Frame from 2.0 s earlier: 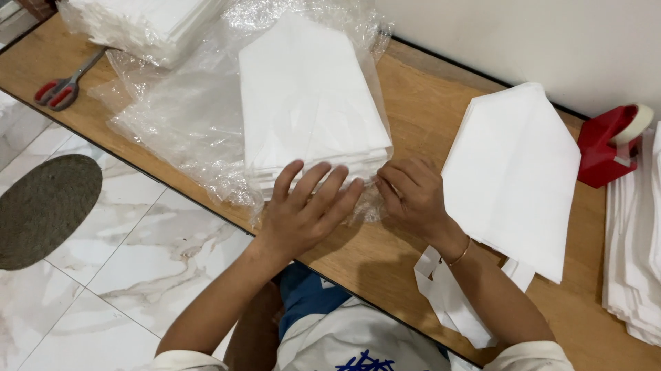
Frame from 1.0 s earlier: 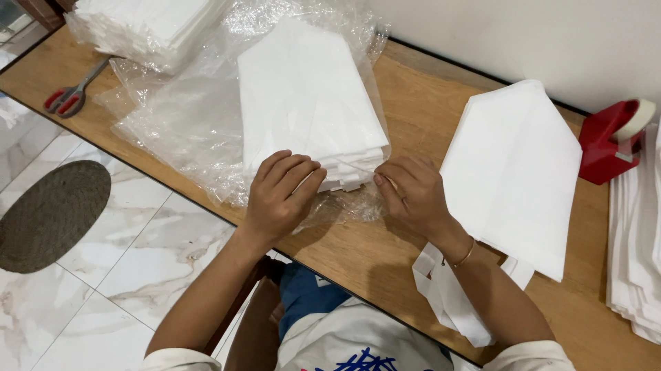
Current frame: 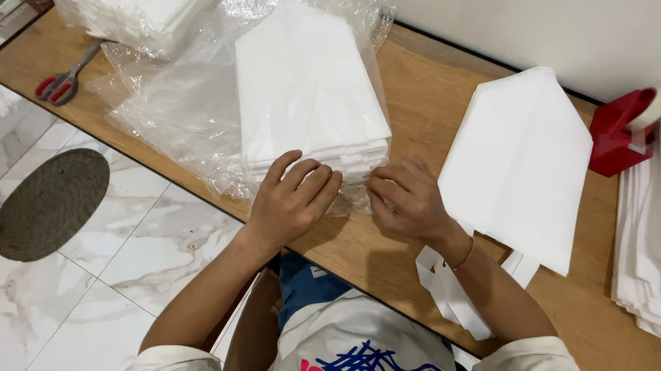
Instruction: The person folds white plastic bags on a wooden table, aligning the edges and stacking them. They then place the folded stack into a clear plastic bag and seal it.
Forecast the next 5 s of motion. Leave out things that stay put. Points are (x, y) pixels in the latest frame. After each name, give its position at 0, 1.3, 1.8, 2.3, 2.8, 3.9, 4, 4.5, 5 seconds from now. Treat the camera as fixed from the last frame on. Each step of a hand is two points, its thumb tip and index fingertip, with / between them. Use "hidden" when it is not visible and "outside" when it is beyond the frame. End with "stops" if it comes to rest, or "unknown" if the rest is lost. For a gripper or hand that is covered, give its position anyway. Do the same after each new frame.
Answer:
bunch of white tote bags: (518, 167) (518, 167) (518, 167) (518, 167) (529, 170) (531, 168) (532, 166) (543, 160) (550, 159)
left hand: (337, 175)/(338, 178) (328, 182)/(328, 185) (307, 199)/(310, 202) (455, 245)/(461, 218) (470, 186)/(452, 160) (464, 186)/(456, 168) (467, 186)/(457, 169) (479, 186)/(462, 164) (472, 198)/(468, 173)
right hand: (367, 189)/(366, 184) (349, 181)/(349, 187) (360, 199)/(361, 189) (527, 211)/(542, 193) (563, 230)/(580, 222) (575, 227)/(586, 218) (579, 227)/(586, 218) (601, 237)/(601, 218) (588, 261)/(610, 216)

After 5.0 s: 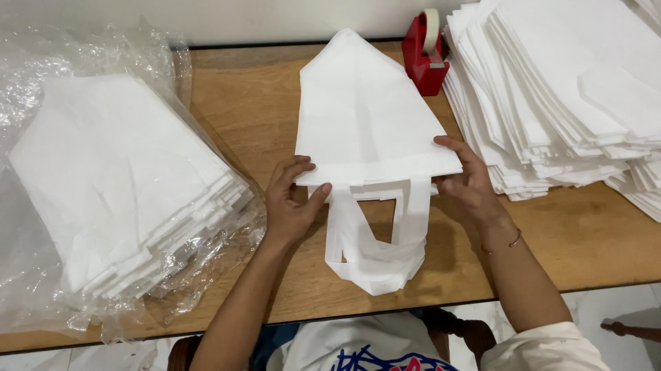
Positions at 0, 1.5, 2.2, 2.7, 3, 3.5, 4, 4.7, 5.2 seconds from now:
bunch of white tote bags: (367, 118) (354, 128) (349, 152) (323, 148) (331, 155) (304, 180) (279, 158) (303, 211) (282, 257)
clear plastic packing bag: (129, 190) (129, 190) (129, 190) (129, 190) (129, 190) (129, 190) (129, 190) (113, 201) (120, 193)
left hand: (328, 186)/(312, 167) (373, 197)/(390, 187) (353, 209)/(364, 206) (361, 194)/(374, 173) (360, 175)/(356, 144) (286, 167)/(299, 180) (199, 238)/(158, 220) (120, 249)/(140, 219) (114, 174)/(112, 182)
right hand: (443, 184)/(440, 136) (399, 189)/(411, 167) (418, 172)/(426, 141) (379, 216)/(375, 199) (416, 196)/(416, 192) (434, 215)/(434, 196) (405, 228)/(390, 197) (432, 273)/(412, 229) (395, 316)/(361, 287)

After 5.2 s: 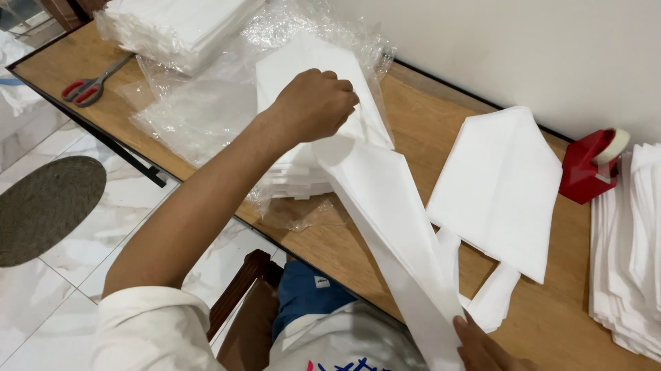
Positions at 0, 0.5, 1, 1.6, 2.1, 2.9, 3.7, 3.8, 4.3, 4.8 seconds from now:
bunch of white tote bags: (398, 237) (352, 203) (344, 189) (336, 208) (341, 222) (340, 226) (331, 254) (332, 239) (334, 195) (335, 171)
clear plastic packing bag: (318, 124) (321, 119) (321, 118) (320, 116) (324, 115) (321, 115) (326, 111) (326, 112) (325, 125) (325, 125)
left hand: (343, 108)/(335, 113) (363, 147)/(346, 121) (353, 162)/(341, 131) (300, 167)/(302, 139) (331, 198)/(335, 168) (359, 164)/(364, 129) (330, 141)/(336, 132) (328, 136)/(332, 135) (319, 272)/(321, 226) (319, 233)/(330, 221)
right hand: (460, 348)/(447, 303) (386, 272)/(357, 239) (354, 227)/(334, 196) (379, 211)/(364, 180) (396, 216)/(395, 184) (401, 249)/(402, 215) (409, 258)/(398, 231) (412, 251)/(402, 223) (399, 221)/(398, 194) (400, 215)/(410, 196)

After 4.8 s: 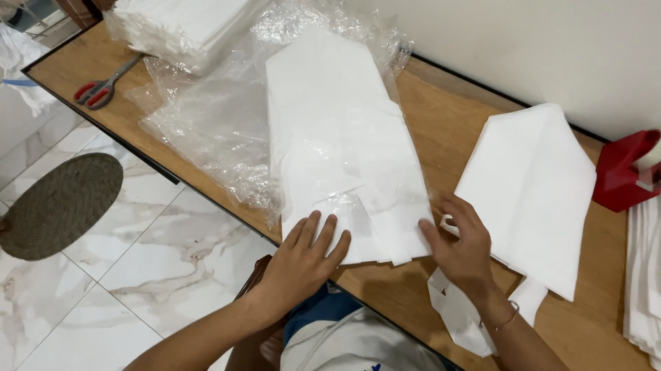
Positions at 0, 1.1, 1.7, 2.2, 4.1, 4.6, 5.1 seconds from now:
bunch of white tote bags: (349, 180) (333, 113) (332, 107) stops
left hand: (331, 248)/(344, 235) (368, 218)/(368, 184) (368, 230)/(374, 201) (352, 256)/(350, 246) (355, 224)/(355, 223) (355, 230)/(354, 230) (354, 232)/(355, 228)
right hand: (418, 229)/(429, 208) (347, 194)/(348, 164) (339, 209)/(335, 174) (340, 222)/(333, 200) (333, 232)/(332, 194) (345, 245)/(349, 236) (337, 256)/(351, 248)

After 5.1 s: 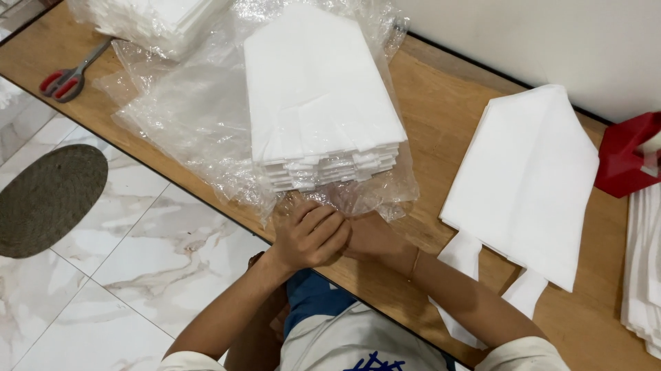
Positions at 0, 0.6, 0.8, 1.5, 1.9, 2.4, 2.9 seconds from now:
left hand: (348, 230)/(349, 225) (350, 228)/(348, 222) (348, 230)/(352, 220) (486, 240)/(499, 208) (482, 194)/(468, 171) (478, 201)/(465, 191) (477, 205)/(467, 193)
right hand: (331, 247)/(346, 238) (323, 209)/(317, 171) (323, 234)/(320, 189) (562, 240)/(581, 224) (581, 240)/(605, 241) (572, 246)/(589, 241) (591, 246)/(602, 243)

